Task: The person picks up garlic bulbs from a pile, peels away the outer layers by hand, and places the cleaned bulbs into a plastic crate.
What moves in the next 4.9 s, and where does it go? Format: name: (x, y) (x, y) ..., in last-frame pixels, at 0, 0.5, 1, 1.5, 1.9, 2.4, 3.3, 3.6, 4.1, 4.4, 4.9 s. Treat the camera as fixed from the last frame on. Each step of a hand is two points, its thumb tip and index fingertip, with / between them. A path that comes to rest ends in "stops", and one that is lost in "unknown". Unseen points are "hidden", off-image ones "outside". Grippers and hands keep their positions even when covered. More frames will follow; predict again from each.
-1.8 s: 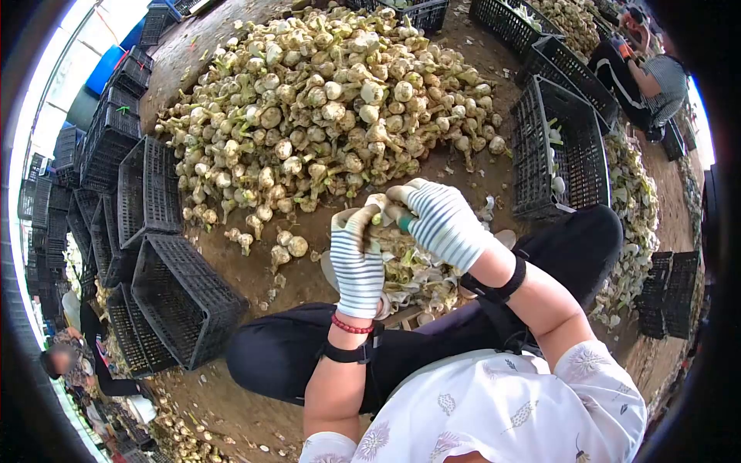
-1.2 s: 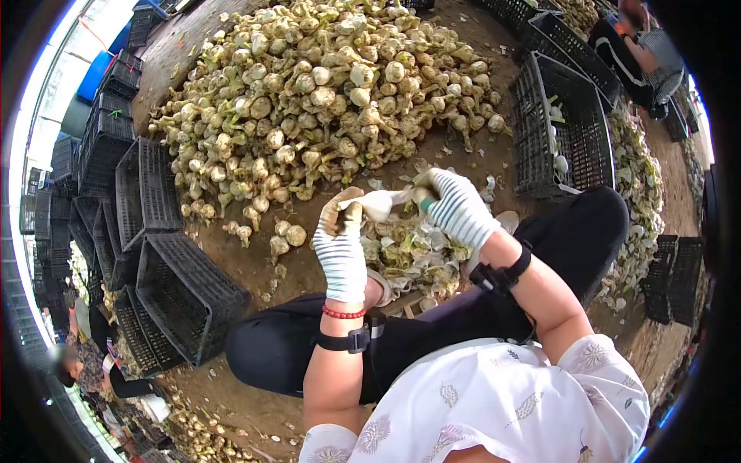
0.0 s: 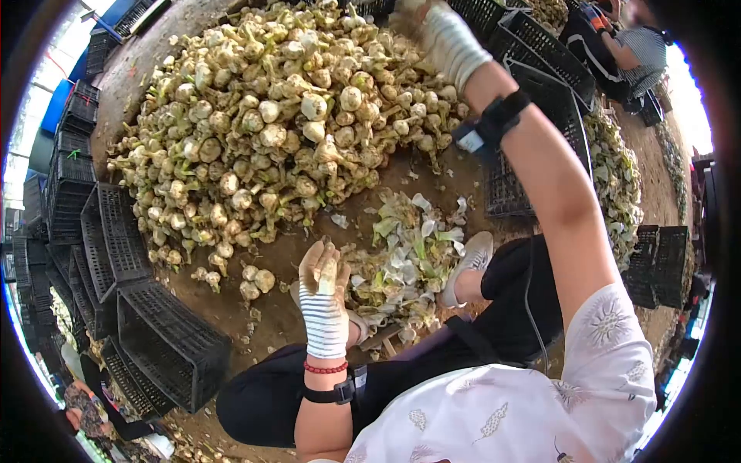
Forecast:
garlic bulb: (427, 142) (427, 143) (344, 246) (299, 294) (315, 305) (316, 297) (326, 297) (339, 283) (317, 284) (327, 286) (336, 280)
left hand: (328, 263)/(321, 247) (357, 238)/(354, 229) (360, 258)/(332, 232) (324, 297)/(294, 269) (319, 306)/(320, 284) (348, 290)/(298, 267) (305, 291)/(348, 281) (340, 274)/(323, 263) (304, 286)/(289, 276) (331, 302)/(314, 290) (326, 304)/(322, 301)
right hand: (409, 8)/(404, 8) (427, 158)/(439, 153) (374, 230)/(352, 219) (400, 223)/(399, 196) (354, 208)/(351, 211) (341, 277)/(325, 268) (352, 265)/(340, 261) (362, 263)/(350, 256) (384, 244)/(376, 223) (347, 270)/(344, 256) (410, 216)/(413, 211)

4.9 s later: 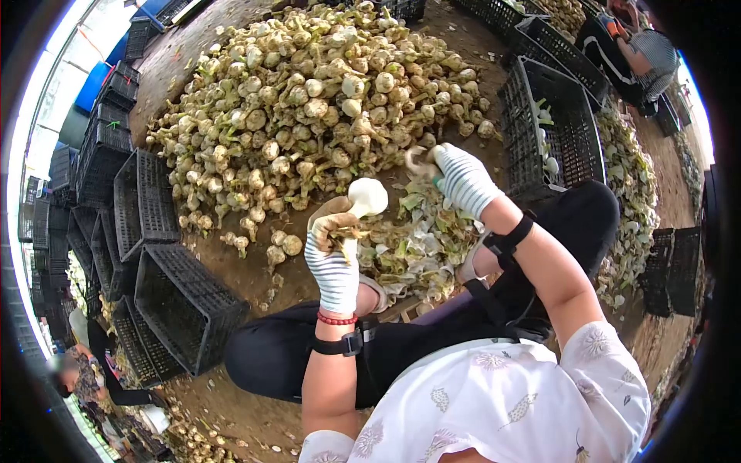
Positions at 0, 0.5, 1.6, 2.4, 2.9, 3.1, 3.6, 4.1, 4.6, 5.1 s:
garlic bulb: (367, 197) (492, 140) hidden hidden hidden hidden hidden hidden hidden hidden
garlic bulb: (486, 130) (486, 130) (361, 182) (363, 203) (371, 199) (371, 200) (382, 202) (360, 207) (375, 206) (381, 201)
left hand: (354, 226)/(352, 220) (387, 209)/(382, 197) (375, 180)/(353, 170) (369, 213)/(338, 193) (389, 211)/(352, 186) (385, 208)/(356, 187) (356, 189)/(348, 189) (336, 197)/(342, 200) (353, 199)/(355, 196) (383, 217)/(385, 197)
right hand: (432, 166)/(435, 162) (486, 135)/(487, 119) (392, 188)/(379, 156) (387, 187)/(378, 184) (390, 180)/(382, 178) (394, 184)/(385, 179) (420, 198)/(410, 200) (439, 211)/(431, 208) (396, 218)/(381, 186) (403, 203)/(399, 191)

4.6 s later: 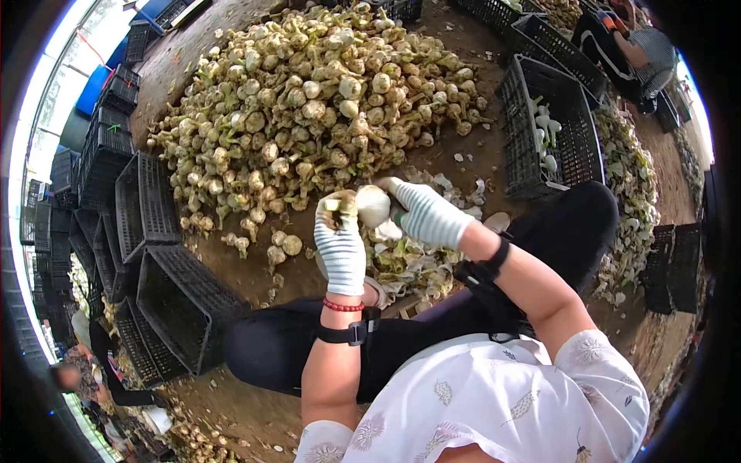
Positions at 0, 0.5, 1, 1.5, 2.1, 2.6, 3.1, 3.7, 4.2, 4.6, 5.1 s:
garlic bulb: (372, 205) (378, 201) (391, 207) (372, 219) (461, 156) (551, 121) hidden hidden hidden hidden hidden
garlic bulb: (463, 128) (463, 128) (463, 128) (463, 128) (463, 128) (472, 116) (396, 168) (368, 200) (373, 200) (385, 196) (391, 202)
left hand: (349, 198)/(350, 195) (378, 215)/(380, 196) (387, 217)/(383, 208) (356, 204)/(361, 182) (413, 173)/(402, 157) (387, 188)/(382, 188) (401, 179)/(381, 169) (385, 212)/(353, 188) (393, 208)/(357, 189) (367, 193)/(358, 189) (378, 201)/(376, 198)
right hand: (392, 216)/(376, 185) (398, 201)/(394, 189) (416, 186)/(419, 178) (444, 199)/(438, 186) (466, 142)/(462, 135) (467, 137)/(469, 118) (401, 166)/(396, 164) (374, 175)/(367, 176) (397, 189)/(389, 185) (410, 199)/(402, 196) (438, 182)/(432, 168)

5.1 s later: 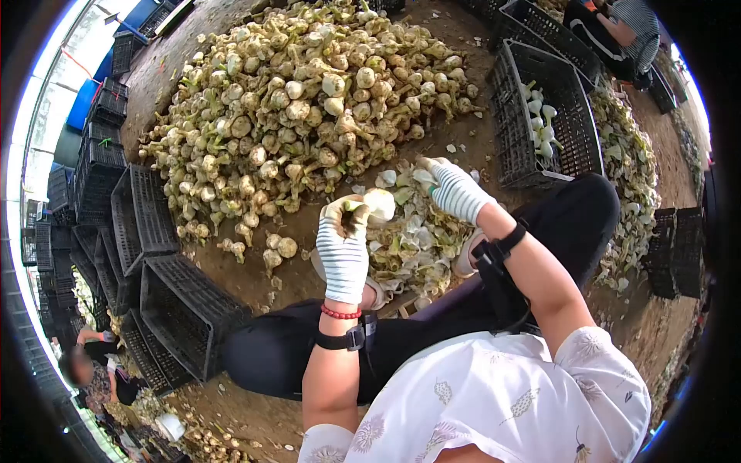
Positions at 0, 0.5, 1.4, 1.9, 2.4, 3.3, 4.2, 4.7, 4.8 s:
garlic bulb: (377, 205) (385, 201) (548, 107) hidden hidden hidden hidden hidden hidden
garlic bulb: hidden hidden hidden (419, 135) (354, 186) (349, 208) (351, 207) (367, 205) (350, 201)
left hand: (363, 206)/(361, 202) (374, 220)/(377, 207) (359, 186)/(347, 167) (364, 187)/(359, 176) (371, 196)/(341, 177) (367, 220)/(332, 197) (323, 205)/(345, 189) (351, 202)/(351, 198) (328, 210)/(331, 204)
right hand: (427, 178)/(421, 164) (402, 177)/(407, 174) (494, 108)/(491, 105) (423, 144)/(429, 127) (370, 171)/(369, 165) (357, 195)/(355, 187) (372, 200)/(361, 191) (380, 204)/(375, 196) (400, 178)/(396, 170)

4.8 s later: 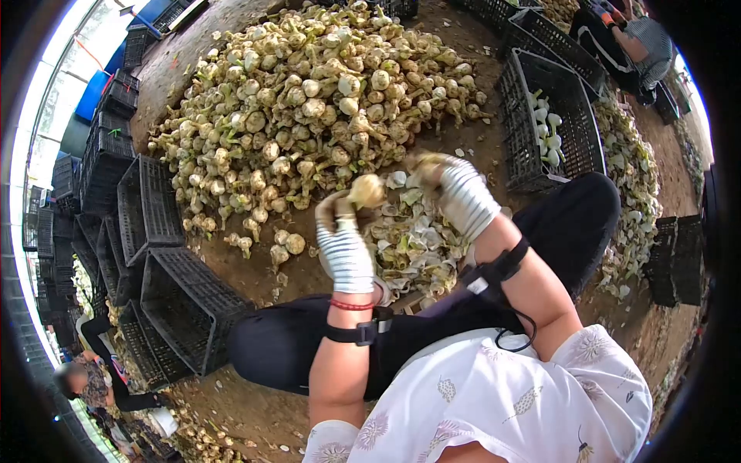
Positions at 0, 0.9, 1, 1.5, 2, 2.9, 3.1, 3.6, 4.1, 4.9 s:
garlic bulb: (367, 191) (372, 196) (372, 194) (386, 189) (395, 180) (393, 187) (398, 183) (396, 189) (399, 193) (404, 190)
left hand: (345, 199)/(348, 194) (349, 205)/(352, 201) (360, 205)/(358, 198) (371, 212)/(375, 197) (384, 192)/(383, 181) (369, 202)/(372, 194) (381, 215)/(388, 190) (385, 206)/(388, 192) (387, 210)/(392, 193) (382, 200)/(383, 192)
right hand: (416, 172)/(411, 164) (436, 173)/(430, 165) (426, 176)/(416, 161) (411, 163)/(418, 160) (434, 176)/(434, 170) (440, 167)/(433, 157) (413, 186)/(410, 173) (416, 188)/(412, 181) (419, 196)/(414, 191) (423, 185)/(424, 181)

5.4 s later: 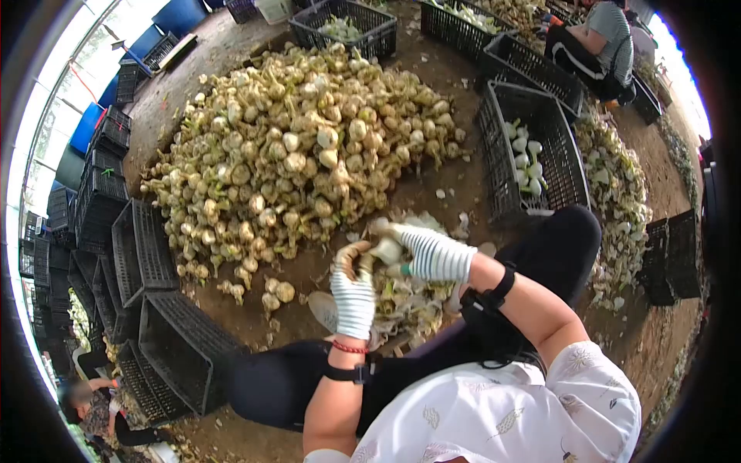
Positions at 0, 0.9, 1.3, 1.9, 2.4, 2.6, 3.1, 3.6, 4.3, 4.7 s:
garlic bulb: hidden (451, 151) (395, 226) (345, 264) (358, 259) (363, 261) (361, 264) (361, 261) (373, 251) (371, 262)
left hand: (367, 254)/(362, 244) (370, 238)/(367, 233) (393, 244)/(363, 218) (347, 270)/(341, 259) (382, 271)/(342, 251) (389, 274)/(347, 251) (384, 276)/(345, 254) (382, 270)/(344, 248) (357, 249)/(351, 242) (353, 250)/(354, 249)
right hand: (390, 265)/(378, 232) (434, 157)/(439, 163) (420, 212)/(408, 208) (453, 157)/(442, 161) (360, 245)/(355, 240) (370, 246)/(367, 240) (375, 254)/(368, 250) (370, 253)/(368, 240) (393, 251)/(381, 240) (384, 251)/(377, 242)

